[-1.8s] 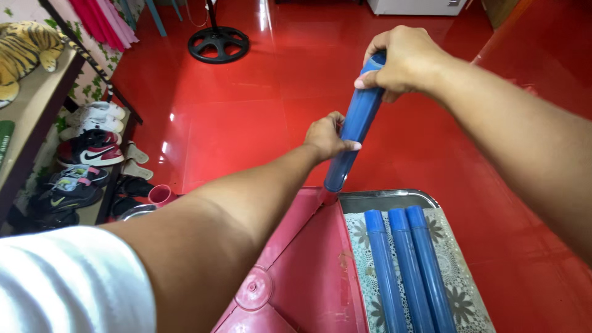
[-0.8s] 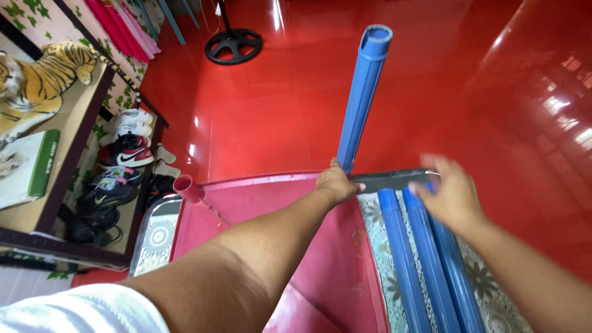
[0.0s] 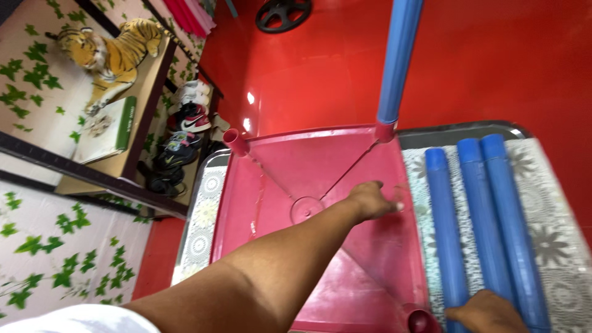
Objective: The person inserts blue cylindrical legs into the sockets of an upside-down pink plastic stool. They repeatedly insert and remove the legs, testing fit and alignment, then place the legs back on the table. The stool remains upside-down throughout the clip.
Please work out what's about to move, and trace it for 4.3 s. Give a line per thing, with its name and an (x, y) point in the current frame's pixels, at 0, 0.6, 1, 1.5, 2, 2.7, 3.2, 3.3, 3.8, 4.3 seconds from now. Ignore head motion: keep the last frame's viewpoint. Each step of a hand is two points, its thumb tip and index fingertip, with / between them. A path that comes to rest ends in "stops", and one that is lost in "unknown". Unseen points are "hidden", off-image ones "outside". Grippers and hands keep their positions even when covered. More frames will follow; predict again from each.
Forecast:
blue plastic stool leg: (447, 239) (495, 209) (477, 161) (379, 113) (245, 76) (201, 67) (195, 66) (197, 65) (188, 69) (196, 69)
left hand: (403, 207)/(377, 183) (458, 225)/(438, 193) (444, 208)/(425, 172) (371, 159)/(346, 109) (258, 99)/(253, 78) (217, 86)/(212, 72) (217, 86)/(206, 77) (218, 86)/(204, 75) (215, 80)/(193, 75) (226, 102)/(212, 91)
right hand: (450, 314)/(470, 312) (555, 256)/(580, 226) (532, 158)/(534, 106) (400, 83)/(388, 32) (224, 51)/(208, 11) (176, 39)/(162, 9) (164, 38)/outside (169, 37)/(171, 1) (163, 46)/(172, 10) (169, 51)/(172, 25)

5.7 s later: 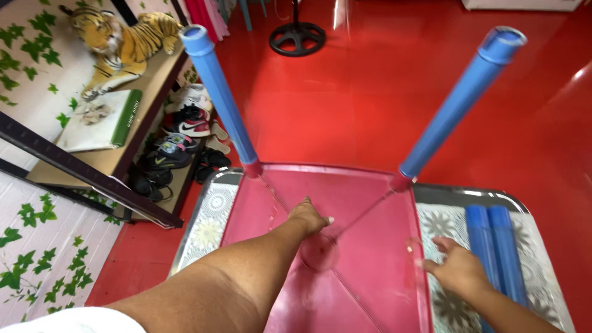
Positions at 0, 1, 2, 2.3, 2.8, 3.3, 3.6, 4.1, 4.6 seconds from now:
blue plastic stool leg: (484, 254) (495, 317) outside outside outside outside outside outside outside
left hand: (334, 220)/(303, 195) (406, 314)/(372, 285) outside/(412, 270) outside/(311, 295) outside outside outside outside outside
right hand: (419, 263)/(437, 240) outside outside/(585, 325) outside outside outside outside outside outside

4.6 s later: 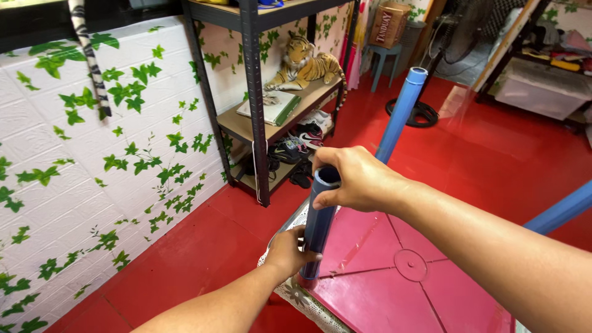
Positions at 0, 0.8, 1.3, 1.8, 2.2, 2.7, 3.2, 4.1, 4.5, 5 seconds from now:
blue plastic stool leg: (317, 227) (309, 219) (287, 220) stops
left hand: (319, 259)/(312, 229) (352, 307)/(310, 260) outside/(449, 314) outside outside outside outside outside outside outside
right hand: (318, 206)/(321, 175) (415, 280)/(429, 203) outside/(571, 331) outside outside outside outside outside outside outside

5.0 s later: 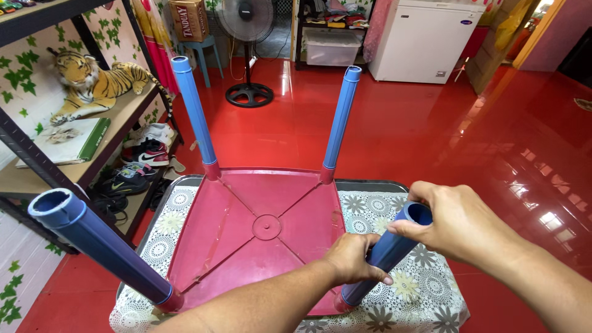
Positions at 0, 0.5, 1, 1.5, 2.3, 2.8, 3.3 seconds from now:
blue plastic stool leg: (384, 256) (366, 251) (375, 245) (377, 249) (379, 247) stops
left hand: (389, 287)/(383, 250) (345, 274)/(347, 236) (345, 279)/(345, 246) (368, 287)/(377, 253) (375, 284)/(380, 253) (380, 282)/(380, 253) (371, 283)/(370, 254)
right hand: (386, 226)/(412, 202) (378, 231)/(397, 197) (385, 207)/(414, 195) (385, 236)/(391, 212) (390, 230)/(396, 208) (380, 220)/(399, 213) (375, 230)/(405, 218)

